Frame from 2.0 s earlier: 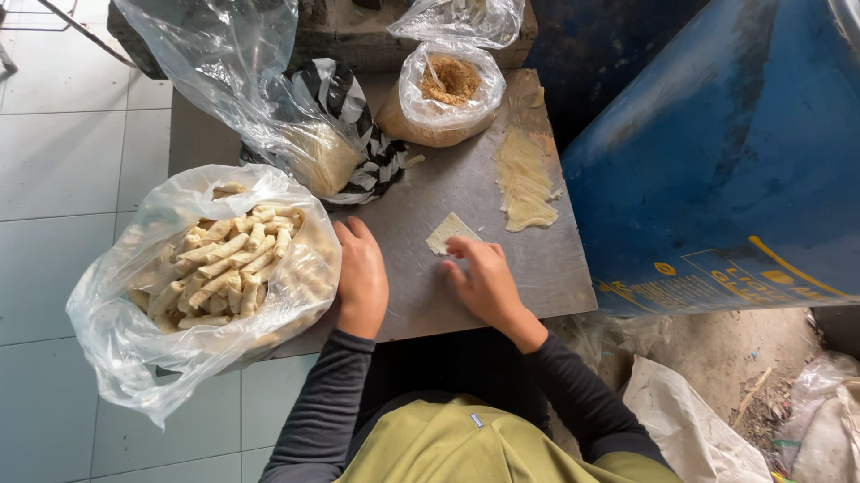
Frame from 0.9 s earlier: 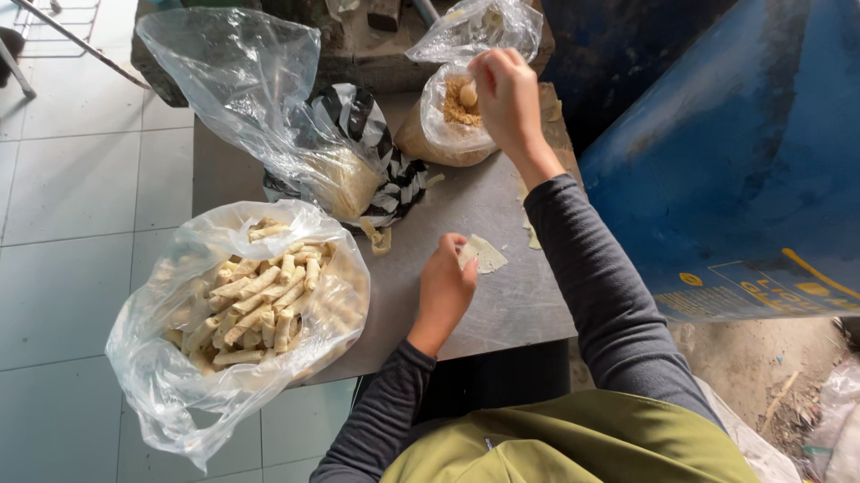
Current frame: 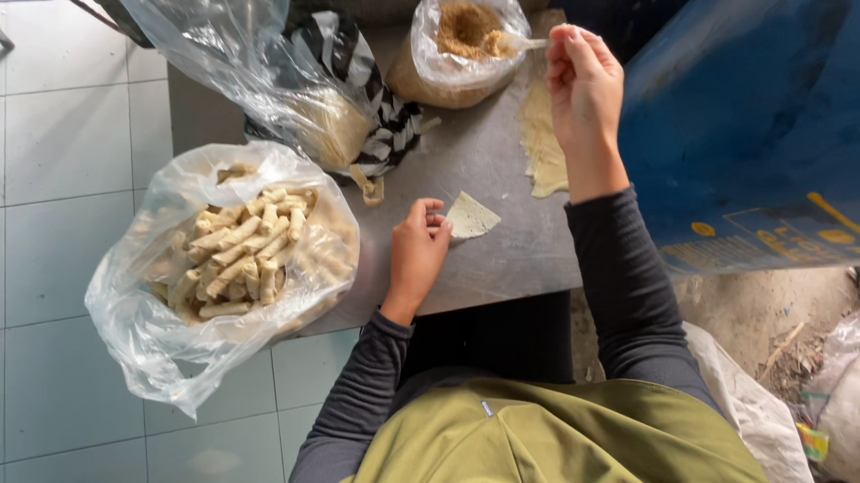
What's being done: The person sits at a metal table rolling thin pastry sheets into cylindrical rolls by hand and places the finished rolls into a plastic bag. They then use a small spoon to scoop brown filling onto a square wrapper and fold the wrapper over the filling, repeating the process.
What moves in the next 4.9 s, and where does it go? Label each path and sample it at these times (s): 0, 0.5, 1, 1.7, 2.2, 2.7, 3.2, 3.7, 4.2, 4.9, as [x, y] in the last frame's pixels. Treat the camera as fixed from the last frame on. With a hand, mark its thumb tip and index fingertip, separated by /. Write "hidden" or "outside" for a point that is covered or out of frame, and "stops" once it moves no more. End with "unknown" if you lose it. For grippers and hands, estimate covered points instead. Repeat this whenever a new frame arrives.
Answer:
small clear plastic spoon: [516, 44] [489, 212] [472, 233] [488, 17] [467, 24] stops
left hand: [449, 223]/[439, 204] [448, 221]/[441, 206] [446, 220]/[441, 204] [443, 228]/[442, 207] [462, 227]/[456, 213] [464, 240]/[462, 229] [455, 231]/[460, 227] [457, 229]/[456, 229] [456, 214]/[452, 207] [454, 211]/[446, 212]
right hand: [572, 37]/[560, 38] [529, 196]/[518, 197] [494, 251]/[485, 245] [516, 3]/outside [517, 173]/[522, 153] [483, 220]/[486, 211] [478, 228]/[472, 217] [479, 223]/[475, 214] [468, 218]/[470, 210] [463, 214]/[471, 207]

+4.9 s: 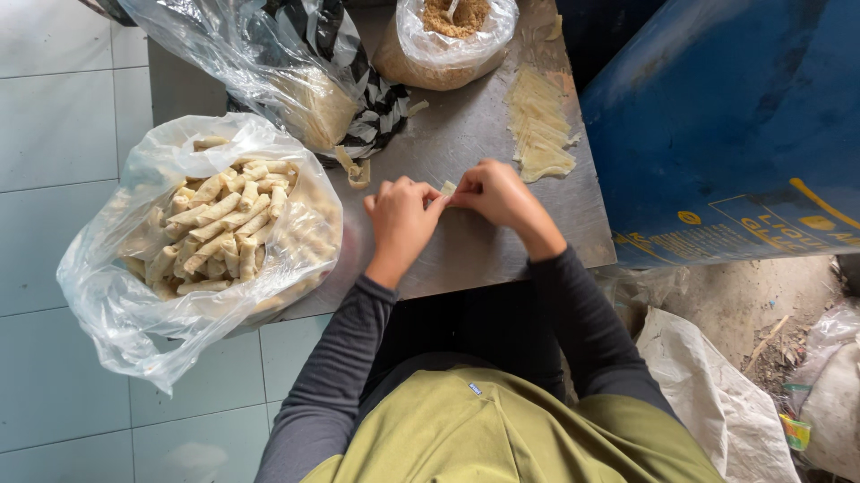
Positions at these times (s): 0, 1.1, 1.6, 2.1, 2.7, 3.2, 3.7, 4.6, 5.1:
small clear plastic spoon: [453, 9] [453, 9] [453, 9] [453, 9] [453, 9] [453, 9] [453, 9] [477, 4] [489, 147]
thin pastry wrapper: [447, 193] [447, 189] [450, 167] hidden hidden hidden hidden hidden hidden
thin pastry wrapper: hidden hidden hidden [543, 163] [540, 145] [564, 110] [467, 191] stops
left hand: [443, 199]/[436, 201] [441, 197]/[434, 195] [446, 169]/[436, 163] [244, 201]/[249, 203] [504, 187]/[521, 160] [521, 177]/[528, 158] [453, 178]/[447, 175] [445, 198]/[439, 185] [442, 198]/[436, 186]
right hand: [452, 203]/[461, 196] [459, 194]/[462, 187] [470, 140]/[477, 139] [554, 170]/[552, 170] [553, 137]/[554, 137] [576, 99]/[576, 98] [475, 33]/outside outside [540, 125]/[526, 130]

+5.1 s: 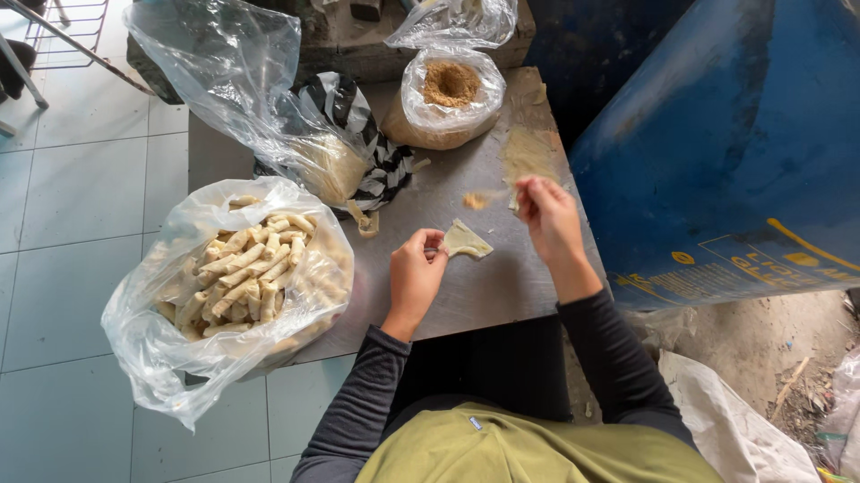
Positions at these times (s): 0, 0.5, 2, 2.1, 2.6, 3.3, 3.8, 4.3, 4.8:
small clear plastic spoon: [488, 199] [472, 236] hidden hidden hidden hidden hidden hidden hidden
left hand: [446, 245]/[441, 235] [443, 246]/[437, 235] [458, 248]/[448, 231] [453, 245]/[448, 231] [460, 249]/[459, 232] [457, 247]/[456, 237] stops
right hand: [535, 177]/[522, 182] [505, 233]/[495, 233] [489, 253]/[501, 242] [486, 256]/[498, 249] [471, 253]/[478, 239] [465, 256]/[461, 246] [466, 250]/[464, 246] [465, 236]/[471, 226] [464, 233]/[470, 234]

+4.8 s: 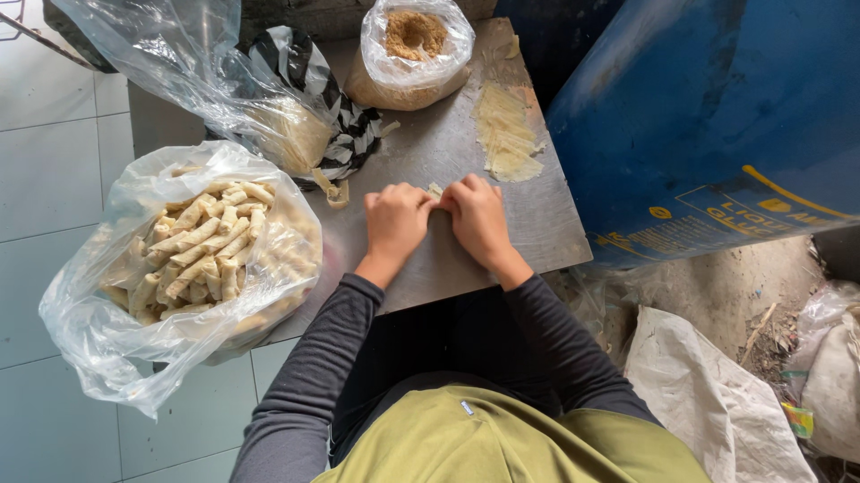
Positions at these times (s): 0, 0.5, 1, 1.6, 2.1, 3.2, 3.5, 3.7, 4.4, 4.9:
thin pastry wrapper: [434, 196] [435, 196] [434, 181] [391, 198] hidden [165, 262] stops
thin pastry wrapper: hidden hidden hidden [510, 170] [510, 170] [519, 179] [508, 178] [461, 192] [454, 211] [456, 213]
left hand: [433, 202]/[428, 203] [432, 203]/[428, 200] [420, 162]/[411, 158] [397, 213]/[378, 211] [262, 251]/[221, 250] [498, 180]/[495, 176] [487, 175]/[488, 165] [440, 193]/[444, 183] [433, 207]/[426, 200] [434, 213]/[431, 199]
right hand: [441, 202]/[448, 202] [443, 204]/[447, 197] [438, 165]/[450, 165] [551, 192]/[530, 174] [531, 181]/[524, 174] [542, 185]/[547, 181] [525, 179]/[532, 179] [486, 196]/[488, 189] [440, 28]/[446, 28] [467, 24]/[461, 31]

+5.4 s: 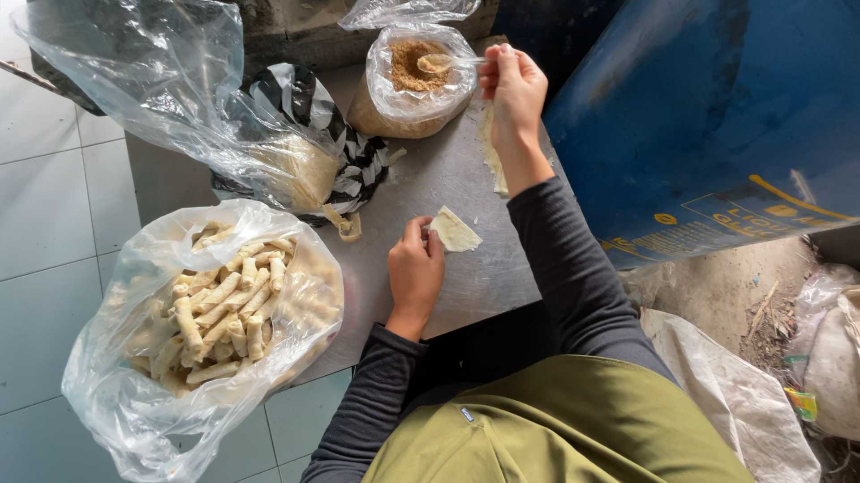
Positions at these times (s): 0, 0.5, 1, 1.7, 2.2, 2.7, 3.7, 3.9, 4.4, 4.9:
small clear plastic spoon: [449, 63] [465, 220] [452, 241] [499, 106] [446, 55] [444, 63] [457, 234] [460, 243] [503, 185] [423, 78]
right hand: [505, 47]/[488, 57] [514, 204]/[500, 208] [484, 249]/[480, 244] [540, 122]/[530, 117] [487, 21]/[476, 34] [482, 31]/[469, 45] [492, 234]/[486, 231] [493, 253]/[488, 249] [551, 202]/[537, 191] [461, 124]/[465, 99]

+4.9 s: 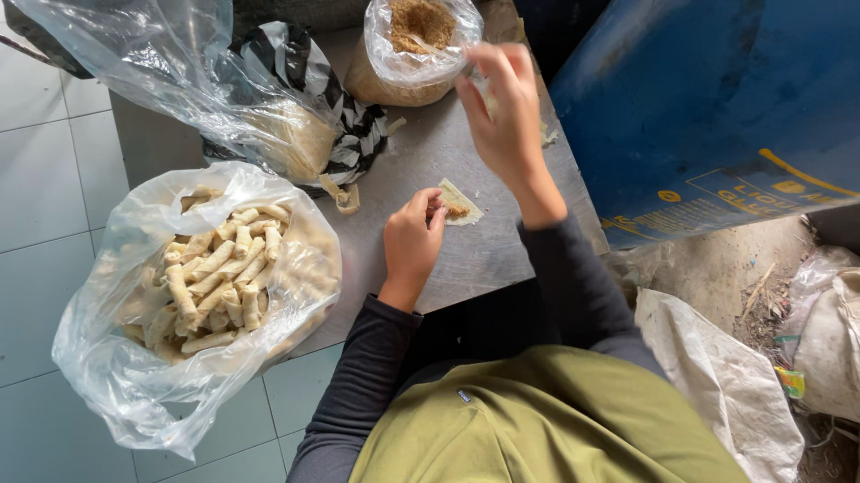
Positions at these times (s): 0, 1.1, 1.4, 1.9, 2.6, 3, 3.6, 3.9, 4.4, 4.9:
thin pastry wrapper: [457, 205] [449, 196] [446, 198] [441, 190] [441, 185] [439, 184] [435, 182] [437, 187] [437, 177] hidden
left hand: [443, 209]/[437, 194] [447, 216]/[444, 195] [436, 224]/[437, 208] [440, 201]/[435, 198] [436, 190]/[429, 190] [434, 194]/[431, 189] [431, 189]/[429, 185] [429, 187]/[420, 185] [430, 167]/[423, 165] [262, 250]/[252, 260]
right hand: [463, 94]/[468, 66] [460, 220]/[452, 204] [455, 222]/[445, 206] [444, 203]/[449, 196] [445, 190]/[455, 190] [446, 196]/[452, 188] [446, 186]/[450, 180] [447, 180]/[455, 173] [492, 137]/[501, 139] [548, 146]/[552, 145]

